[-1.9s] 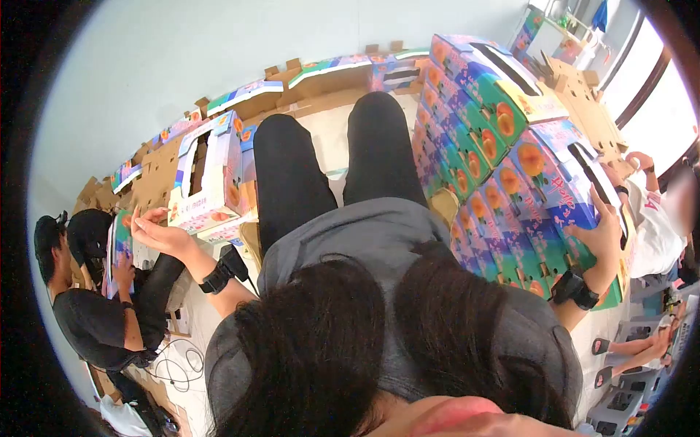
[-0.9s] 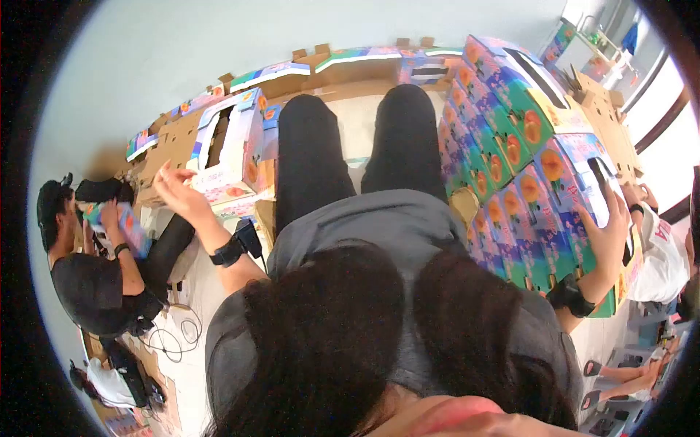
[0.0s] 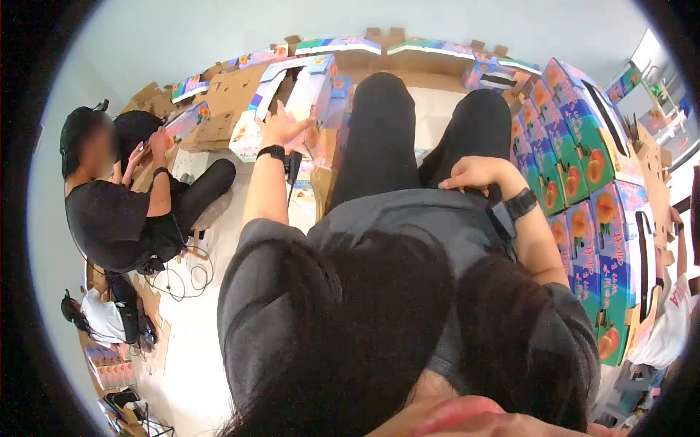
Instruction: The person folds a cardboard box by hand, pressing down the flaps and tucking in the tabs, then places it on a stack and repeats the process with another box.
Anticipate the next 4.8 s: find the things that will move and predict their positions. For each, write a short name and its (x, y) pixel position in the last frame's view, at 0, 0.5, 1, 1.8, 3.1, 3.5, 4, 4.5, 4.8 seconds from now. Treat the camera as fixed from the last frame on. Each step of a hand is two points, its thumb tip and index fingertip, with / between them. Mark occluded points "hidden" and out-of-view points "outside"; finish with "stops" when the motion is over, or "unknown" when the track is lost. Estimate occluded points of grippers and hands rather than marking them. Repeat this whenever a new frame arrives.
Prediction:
colorful peach-print cardboard box: (287, 107) (288, 104) (295, 61) (444, 79) (469, 100) (469, 104) stops
left hand: (313, 124)/(276, 104) (310, 112)/(276, 103) (307, 90)/(269, 81) (404, 165)/(397, 128) (463, 150)/(471, 118) (457, 157)/(468, 129) (436, 113)/(470, 111) (412, 111)/(448, 83) (423, 135)/(456, 105)
right hand: (440, 187)/(463, 193) (442, 185)/(460, 191) (446, 182)/(459, 188) (528, 127)/(535, 127) (547, 136)/(560, 118) (576, 97)/(585, 87) (570, 127)/(590, 118) (568, 162)/(593, 143) (576, 175)/(598, 153)

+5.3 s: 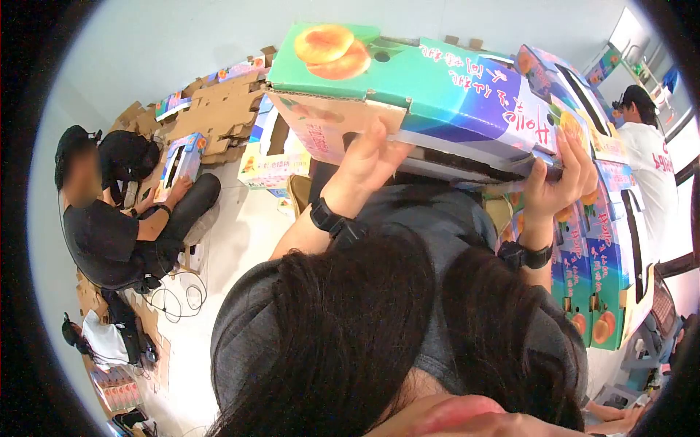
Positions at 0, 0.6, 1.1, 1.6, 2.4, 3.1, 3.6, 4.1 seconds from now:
colorful peach-print cardboard box: (427, 107) (425, 109) (428, 104) (431, 99) (434, 76) (432, 74) (436, 72) (431, 90)
left hand: (371, 126)/(400, 92) (354, 127)/(391, 90) (417, 187)/(434, 135) (413, 135)/(414, 116) (420, 80)/(403, 92) (419, 73)/(401, 88) (421, 88)/(411, 88) (321, 106)/(290, 80)
right hand: (531, 154)/(560, 130) (521, 146)/(553, 122) (531, 93)/(544, 78) (523, 65)/(535, 58) (448, 134)/(470, 95) (440, 141)/(460, 89) (440, 145)/(462, 90) (449, 152)/(471, 117)

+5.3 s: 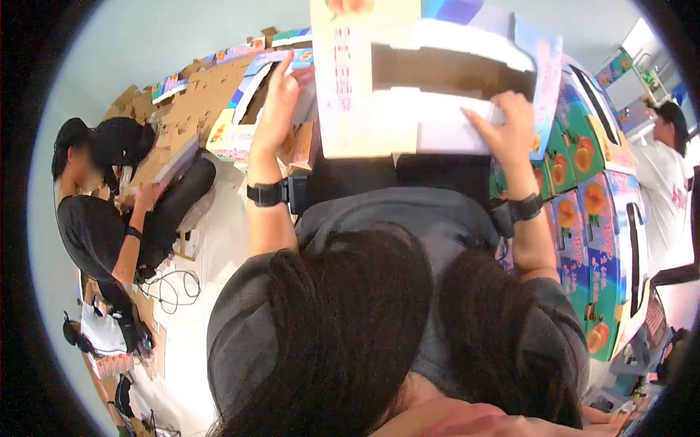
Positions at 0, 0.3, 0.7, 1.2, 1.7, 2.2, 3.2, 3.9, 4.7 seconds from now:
colorful peach-print cardboard box: (437, 74) (432, 20) (401, 26) (414, 30) (428, 38) (433, 39) outside (561, 63) (571, 107)
left hand: (296, 79)/(292, 56) (269, 67)/(277, 64) (287, 110)/(282, 94) (313, 117)/(309, 103) (329, 103)/(304, 78) (344, 78)/(330, 62) (363, 91)/(347, 52) (337, 94)/(336, 80) (334, 94)/(334, 81)
right hand: (464, 112)/(492, 108) (450, 41)/(478, 38) (421, 47)/(444, 42) (422, 50)/(444, 46) (447, 60)/(468, 58) (459, 67)/(476, 57) outside (566, 73)/(572, 47) (572, 112)/(577, 82)

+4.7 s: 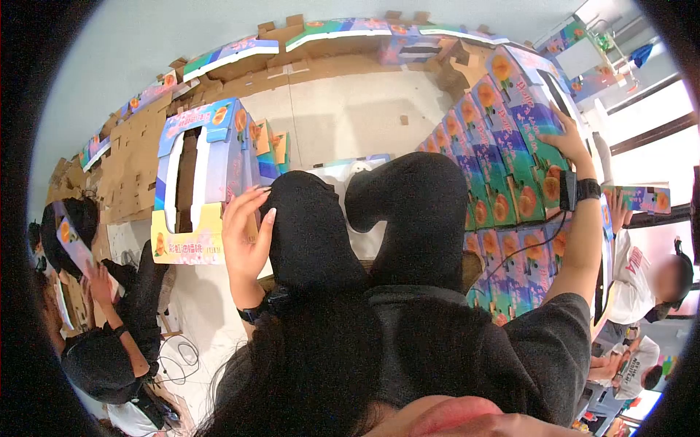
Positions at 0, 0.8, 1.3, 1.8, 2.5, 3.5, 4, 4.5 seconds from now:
colorful peach-print cardboard box: (201, 180) (201, 180) (201, 169) (205, 174) (280, 76) (358, 18) (368, 21) (392, 32)
left hand: (270, 212)/(266, 196) (215, 248)/(194, 227) (218, 175)/(185, 160) (233, 185)/(189, 172) (329, 74)/(285, 5) (330, 36)/(237, 34) (326, 82)/(281, 47) (331, 91)/(297, 44)
right hand: (542, 138)/(549, 101) (337, 164)/(326, 125) (339, 143)/(333, 127) (364, 174)/(352, 156) (388, 70)/(389, 70) (387, 59)/(418, 35) (412, 37)/(415, 29) (453, 31)/(440, 33)

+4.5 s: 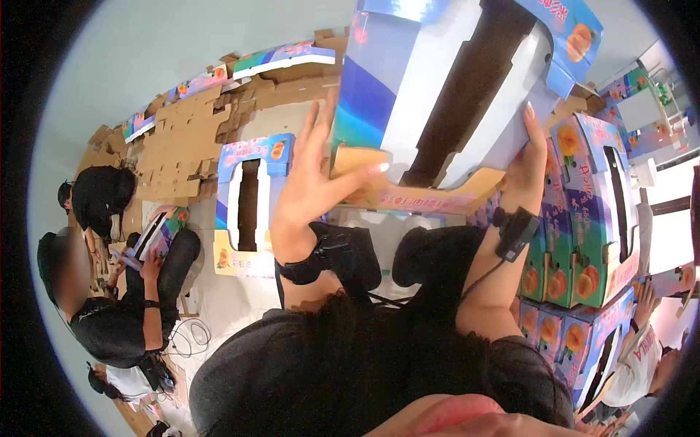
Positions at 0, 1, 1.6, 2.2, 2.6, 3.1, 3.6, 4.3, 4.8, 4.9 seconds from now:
colorful peach-print cardboard box: (454, 98) (387, 78) (373, 84) (390, 93) (336, 72) (418, 68) (427, 99) (329, 95) (311, 105) (310, 101)
left hand: (373, 168)/(338, 99) (307, 161)/(301, 128) (282, 136)/(301, 127) (314, 163)/(305, 123) (330, 131)/(260, 106) (393, 160)/(303, 89) (405, 168)/(343, 111) (263, 115)/(241, 114) (250, 120)/(230, 125) (262, 119)/(233, 128)
right hand: (526, 104)/(509, 96) (484, 112)/(485, 73) (468, 99)/(457, 77) (484, 96)/(468, 90) (432, 117)/(441, 85) (360, 130)/(439, 64) (396, 133)/(461, 82) (352, 175)/(358, 101) (339, 187)/(338, 112) (344, 179)/(342, 106)

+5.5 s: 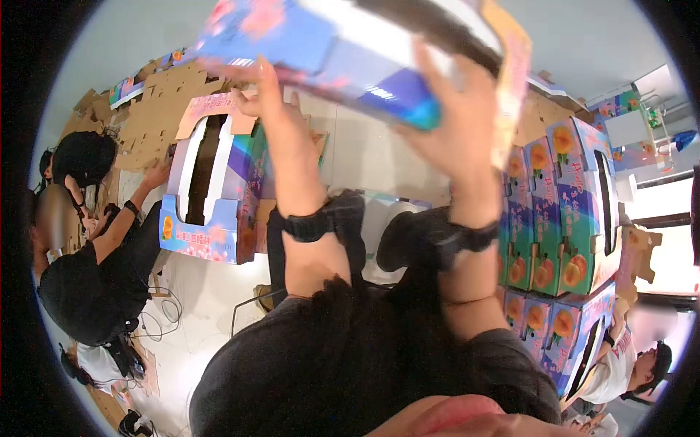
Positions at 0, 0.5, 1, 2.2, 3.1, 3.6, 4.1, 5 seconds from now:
colorful peach-print cardboard box: (372, 55) (630, 139) (606, 167) (601, 238) stops
left hand: (251, 68)/(247, 73) (228, 91)/(246, 71) (216, 96)/(243, 59) (234, 75)/(259, 51) (274, 251)/(273, 248) (276, 266)/(275, 266) (258, 277)/(256, 279) (256, 287)/(268, 293)
right hand: (404, 119)/(417, 44) (626, 195)/(655, 157) (608, 209)/(632, 175) (512, 240)/(516, 232) (480, 320)/(476, 327) (480, 327)/(474, 336) (490, 318)/(475, 320) (470, 313)/(470, 308)

